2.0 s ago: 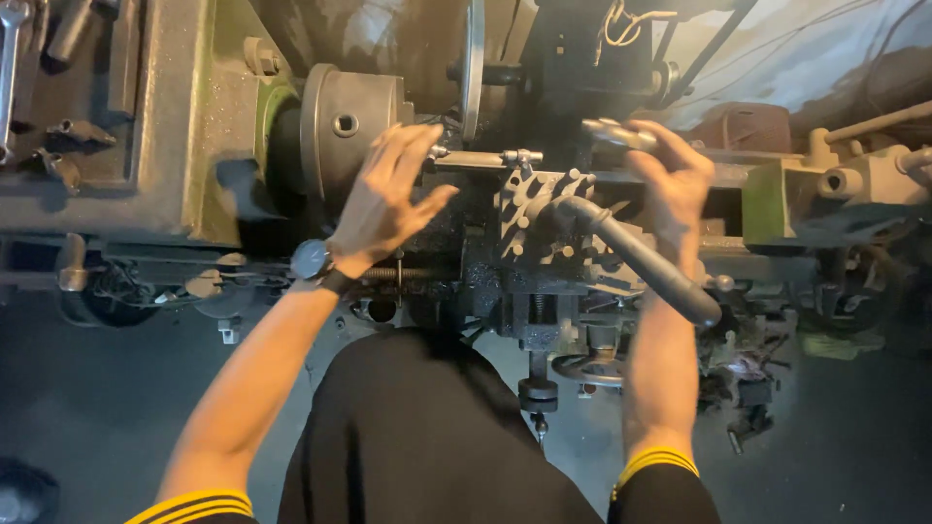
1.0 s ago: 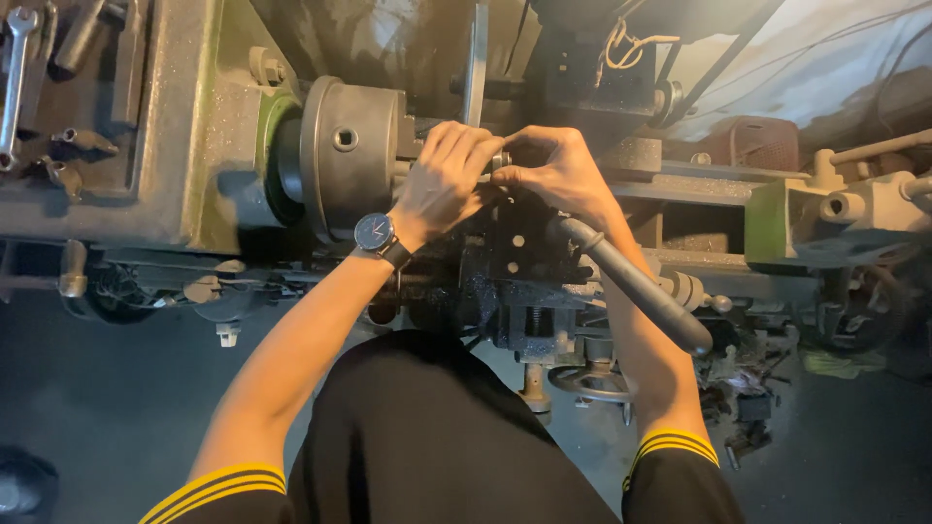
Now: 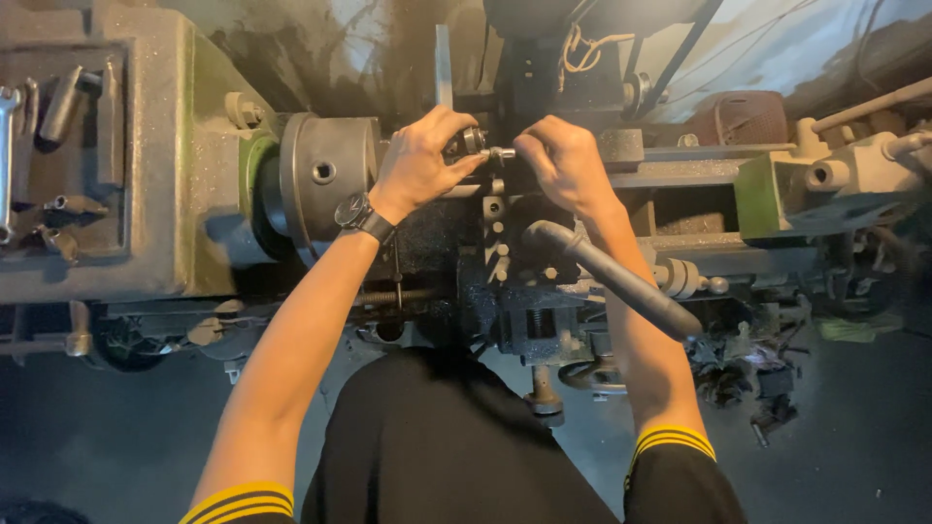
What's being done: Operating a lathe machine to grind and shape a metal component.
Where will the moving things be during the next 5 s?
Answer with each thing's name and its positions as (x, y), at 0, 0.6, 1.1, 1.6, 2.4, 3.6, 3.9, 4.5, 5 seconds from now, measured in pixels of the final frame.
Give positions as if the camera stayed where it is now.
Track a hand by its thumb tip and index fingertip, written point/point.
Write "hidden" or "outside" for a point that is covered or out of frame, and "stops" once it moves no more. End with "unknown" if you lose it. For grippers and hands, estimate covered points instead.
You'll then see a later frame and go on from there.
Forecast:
left hand: (484, 157)/(474, 124) (479, 168)/(474, 131) (476, 174)/(473, 138) (477, 174)/(473, 138) (478, 172)/(474, 135) (427, 168)/(425, 140) (427, 164)/(427, 143) (425, 163)/(423, 143) (499, 150)/(469, 138)

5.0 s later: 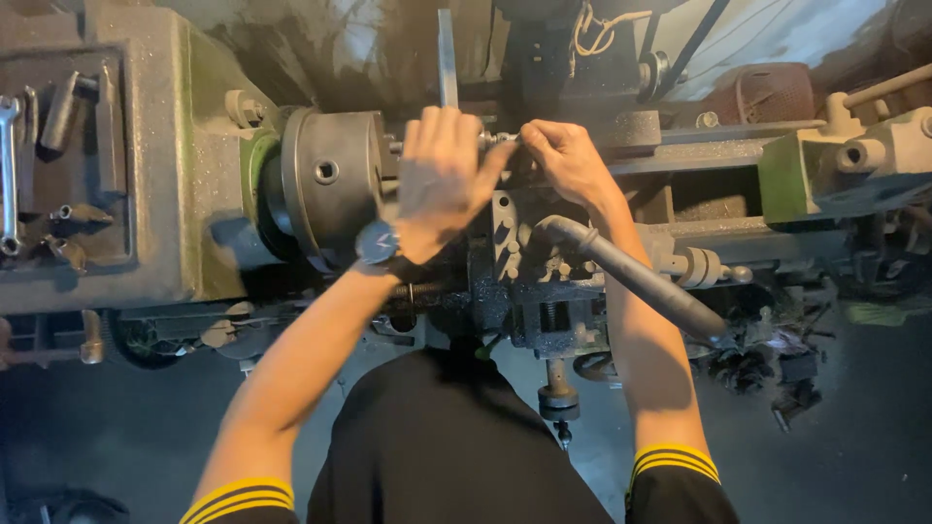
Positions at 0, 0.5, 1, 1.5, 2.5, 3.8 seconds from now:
small steel camshaft: (486, 141) (434, 144) (466, 141) (461, 136) (462, 135) hidden
left hand: (507, 143)/(475, 131) (505, 151)/(502, 146) (431, 159)/(426, 133) (433, 154)/(431, 131) (429, 151)/(429, 135) (402, 142)/(421, 130)
right hand: (523, 129)/(526, 151) (523, 129)/(524, 145) (516, 142)/(513, 118) (496, 152)/(493, 127) (497, 152)/(492, 121) (627, 407)/(650, 397)

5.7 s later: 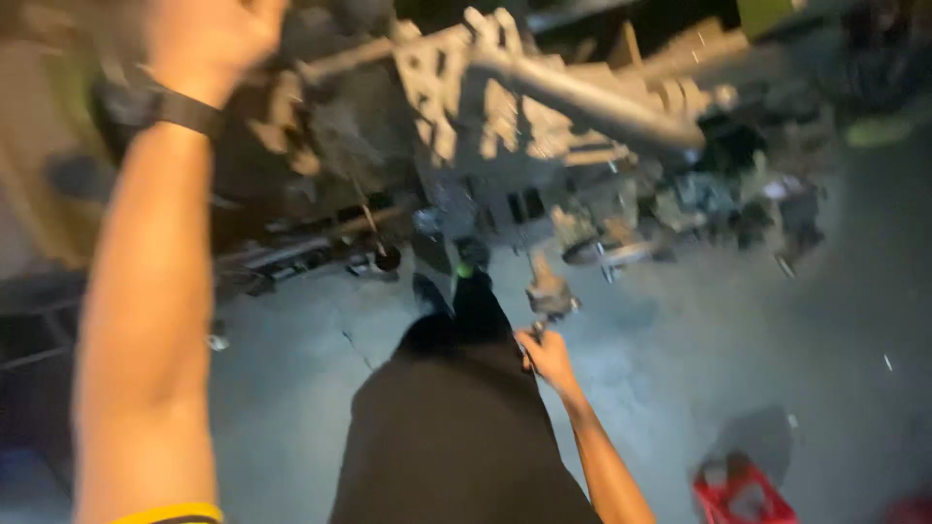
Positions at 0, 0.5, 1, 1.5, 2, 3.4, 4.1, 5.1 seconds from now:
lathe carriage handwheel: (607, 250) (607, 250) (607, 250) (607, 250) (607, 250) (607, 250) (613, 247) (588, 252)
left hand: outside (279, 7)/(244, 25) (743, 157)/(770, 40) (745, 125)/(701, 90) (713, 114)/(673, 106) (690, 134)/(645, 144) (740, 114)/(681, 142) (221, 178)/(199, 155)
right hand: (519, 338)/(517, 343) (607, 313)/(616, 299) (600, 189)/(597, 177) (809, 154)/(810, 156) (591, 44)/(581, 29) (678, 235)/(671, 223) (650, 248)/(649, 235) outside

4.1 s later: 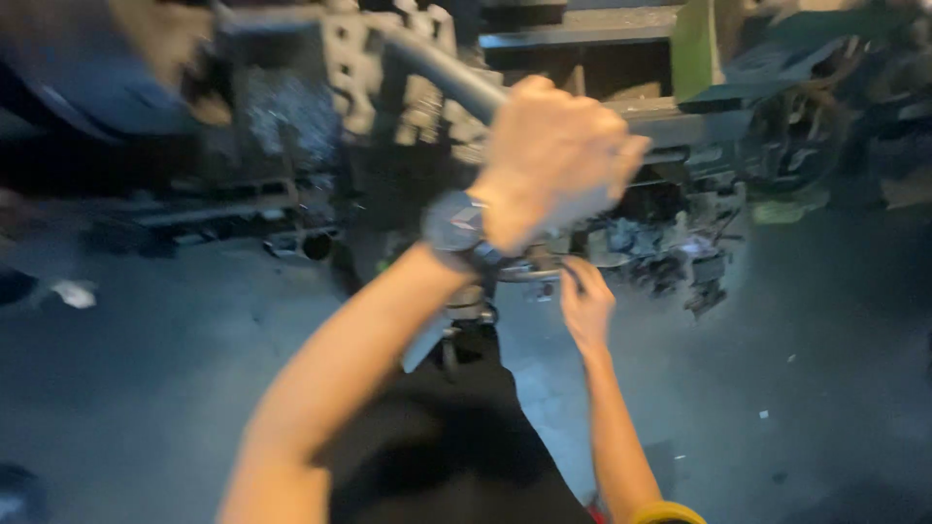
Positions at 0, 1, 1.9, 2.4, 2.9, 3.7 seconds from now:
lathe carriage handwheel: (536, 268) (508, 266) stops
left hand: (640, 146)/(590, 163) (92, 86)/(63, 50) (6, 282)/outside (86, 223)/(85, 222) outside outside
right hand: (567, 273)/(568, 261) outside outside outside outside outside

